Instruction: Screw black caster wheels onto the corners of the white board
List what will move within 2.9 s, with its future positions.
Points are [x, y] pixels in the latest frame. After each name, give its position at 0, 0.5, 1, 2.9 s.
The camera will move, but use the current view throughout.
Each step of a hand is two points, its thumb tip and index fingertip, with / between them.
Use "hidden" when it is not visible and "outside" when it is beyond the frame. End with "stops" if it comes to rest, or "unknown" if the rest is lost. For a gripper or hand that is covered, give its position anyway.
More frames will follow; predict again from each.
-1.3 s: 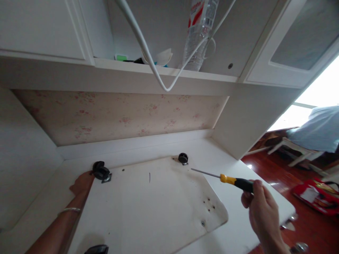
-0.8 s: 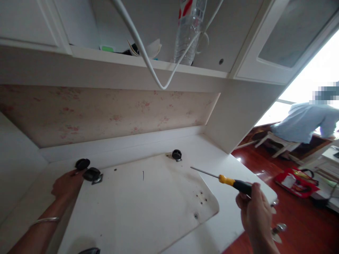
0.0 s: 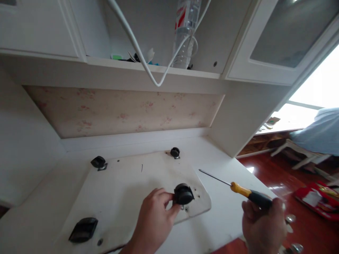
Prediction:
yellow and black screwdriver: [241, 190] [248, 196] [243, 195] hidden
black caster wheel: [183, 194] [198, 188] [200, 188] [196, 188]
left hand: [179, 204]/[177, 208] [194, 195]/[193, 200] [197, 195]/[195, 199] [69, 207]/[77, 199]
right hand: [272, 197]/[265, 205] [280, 204]/[271, 206] [275, 202]/[264, 203] unknown

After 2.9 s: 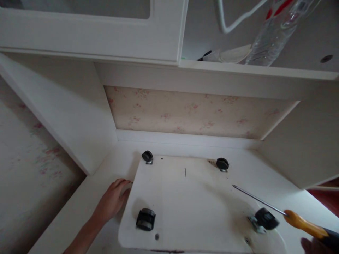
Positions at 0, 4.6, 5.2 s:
small metal screw: hidden [211, 197] [220, 218]
left hand: [127, 190]/[132, 185] [214, 196]/[213, 201] [224, 219]/[224, 227]

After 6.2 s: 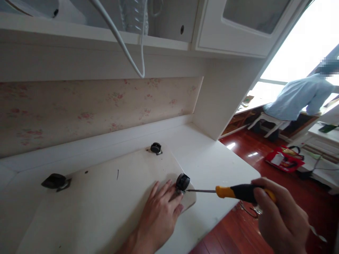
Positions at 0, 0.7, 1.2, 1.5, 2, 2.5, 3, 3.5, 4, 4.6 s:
yellow and black screwdriver: [228, 202] [223, 188] [218, 186] [218, 181] [212, 184] [210, 190] [202, 186] [193, 180] [189, 184] [192, 183]
small metal screw: [181, 200] [188, 190] [186, 192] hidden hidden hidden hidden hidden hidden hidden
left hand: [182, 205]/[186, 195] [188, 206]/[188, 196] [187, 208]/[187, 195] [187, 208]/[187, 197] [186, 207]/[186, 196] [187, 214]/[185, 197] [187, 213]/[185, 197] [186, 214]/[185, 198] [185, 213]/[186, 200] [190, 224]/[186, 198]

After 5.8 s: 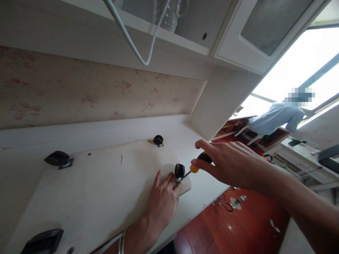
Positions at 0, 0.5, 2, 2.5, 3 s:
right hand: [197, 161]/[201, 154] [200, 167]/[196, 162] [197, 169]/[200, 161] [196, 166]/[203, 157] [194, 169]/[201, 161]

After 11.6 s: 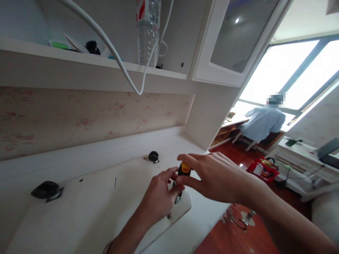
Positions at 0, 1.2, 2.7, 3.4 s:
yellow and black screwdriver: [183, 175] [185, 183] [184, 178] [182, 177]
left hand: [183, 186]/[184, 172] [189, 192]/[194, 178] [185, 189]/[189, 189] [184, 186]/[190, 184]
right hand: [180, 176]/[188, 171] [184, 173]/[192, 176] [181, 181]/[175, 168] [186, 176]/[175, 164]

